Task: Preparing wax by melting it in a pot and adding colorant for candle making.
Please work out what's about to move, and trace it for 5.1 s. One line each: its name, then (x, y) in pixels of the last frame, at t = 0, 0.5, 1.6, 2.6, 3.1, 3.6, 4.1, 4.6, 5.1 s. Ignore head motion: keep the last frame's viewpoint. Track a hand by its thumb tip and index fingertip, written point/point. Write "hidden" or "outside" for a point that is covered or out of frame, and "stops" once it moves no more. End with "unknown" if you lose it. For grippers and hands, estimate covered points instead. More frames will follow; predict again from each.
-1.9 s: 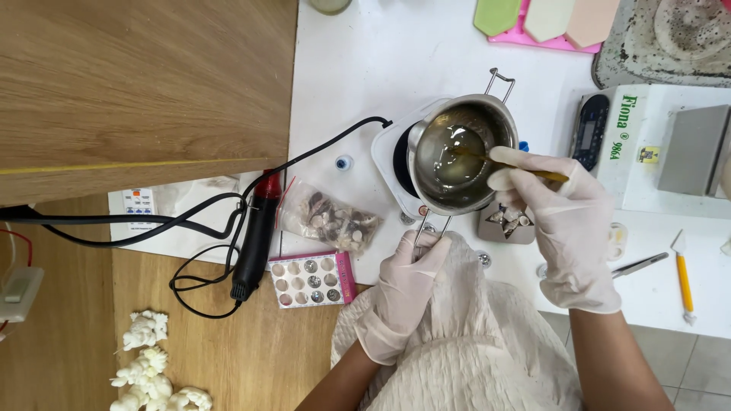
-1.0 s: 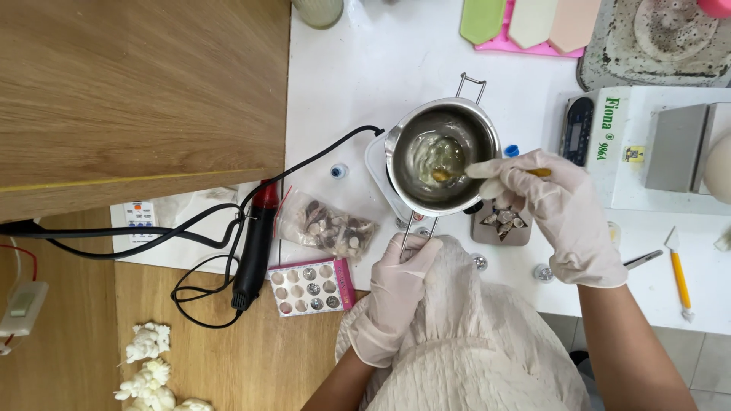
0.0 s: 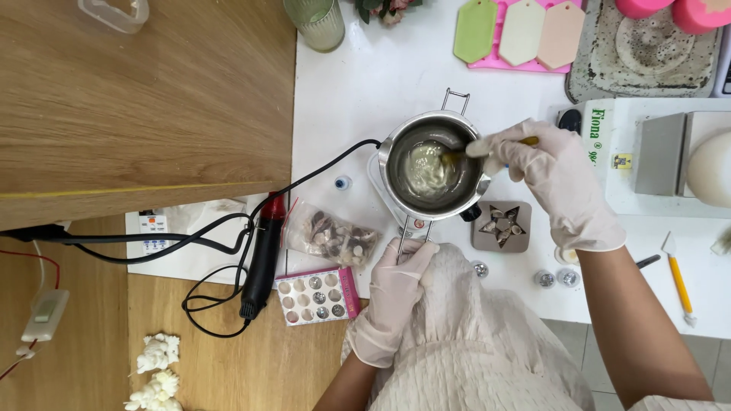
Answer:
gold stirring spoon: (485, 150) (473, 138) (482, 137) (494, 158) (489, 169) (499, 158) (488, 179) (496, 164) (479, 177)
left hand: (429, 270)/(435, 249) (432, 255)/(428, 250) (431, 257)/(428, 249) (433, 258)/(424, 248) (434, 257)/(429, 247) (426, 261)/(434, 242) (430, 262)/(435, 242) (426, 262)/(435, 244) (425, 266)/(437, 242)
right hand: (502, 149)/(481, 151) (488, 140)/(468, 138) (493, 133)/(476, 137) (505, 155)/(490, 155) (506, 163)/(495, 166) (516, 152)/(506, 158) (506, 170)/(495, 176) (513, 158)/(502, 162) (499, 171)/(487, 176)

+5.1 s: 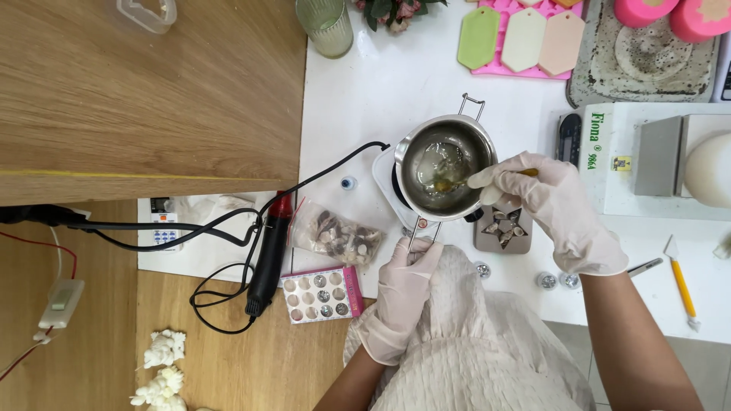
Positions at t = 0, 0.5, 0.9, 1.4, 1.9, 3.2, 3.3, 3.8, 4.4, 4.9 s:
gold stirring spoon: (482, 179) (477, 167) (470, 171) (460, 169) (472, 155) (486, 168) (490, 166) (474, 171) (508, 165) (514, 174)
left hand: (429, 267)/(441, 244) (435, 256)/(432, 249) (437, 250)/(433, 248) (436, 248)/(432, 250) (437, 249)/(433, 251) (435, 249)/(431, 248) (433, 248)/(430, 249) (433, 249)/(430, 250) (413, 248)/(414, 247) (358, 207)/(321, 182)
right hand: (501, 174)/(489, 179) (489, 166)/(473, 168) (481, 169)/(467, 173) (472, 168)/(456, 173) (477, 155)/(464, 158) (503, 169)/(482, 176) (510, 170)/(491, 170) (487, 179)/(469, 177) (531, 169)/(517, 172) (540, 179)/(526, 183)

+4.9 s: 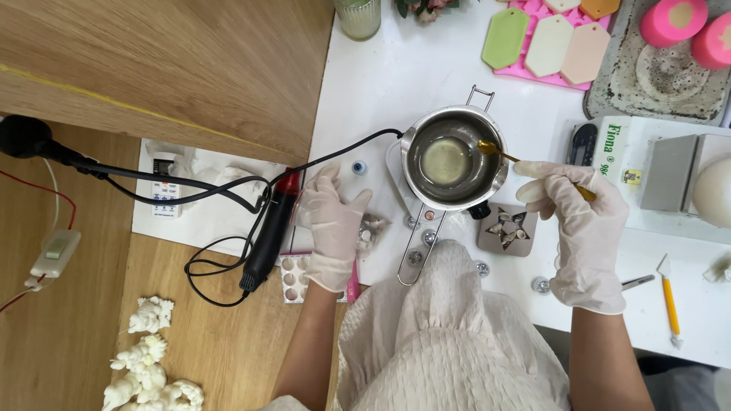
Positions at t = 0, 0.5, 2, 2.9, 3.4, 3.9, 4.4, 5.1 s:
gold stirring spoon: (532, 169) (496, 180) (452, 181) (433, 182) (441, 186) (481, 196) (487, 193) (498, 196)
small blue dye dropper bottle: (359, 168) (359, 168) (359, 168) (359, 168) (359, 168) (359, 168) (359, 157) (416, 153)
left hand: (369, 194)/(336, 165) (381, 217)/(372, 198) (436, 239)/(440, 246) (430, 244)/(437, 242) (433, 242)/(440, 242) (374, 182)/(342, 154) (376, 163)/(359, 149) (396, 153)/(411, 137)
right hand: (557, 176)/(544, 178) (502, 193)/(489, 179) (438, 224)/(445, 215) (441, 228)/(437, 209) (451, 217)/(441, 187) (491, 229)/(487, 194) (501, 227)/(497, 195) (512, 229)/(507, 200)

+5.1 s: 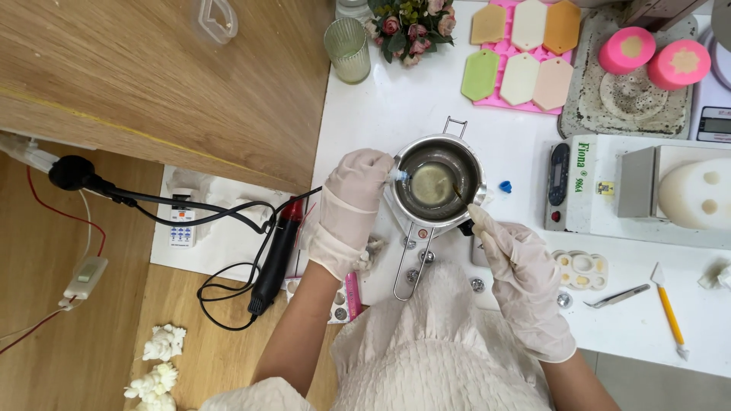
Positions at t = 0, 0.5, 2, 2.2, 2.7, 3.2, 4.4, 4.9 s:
gold stirring spoon: (468, 208) (469, 205) (469, 205) (469, 205) (470, 205) (470, 206) (435, 196) (425, 192)
small blue dye dropper bottle: (394, 176) (413, 169) (425, 171) (425, 172) (425, 172) (425, 171) (331, 173) (353, 194)
left hand: (377, 177)/(389, 162) (405, 170)/(410, 161) (413, 169)/(416, 166) (414, 170)/(416, 166) (418, 170)/(415, 167) (416, 168)/(416, 166) (350, 179)/(334, 164) (364, 200)/(352, 188)
right hand: (483, 237)/(477, 211) (483, 238)/(478, 209) (483, 237)/(478, 208) (483, 238)/(478, 209) (483, 238)/(480, 210) (485, 239)/(479, 211) (439, 222)/(432, 189) (439, 222)/(425, 189)

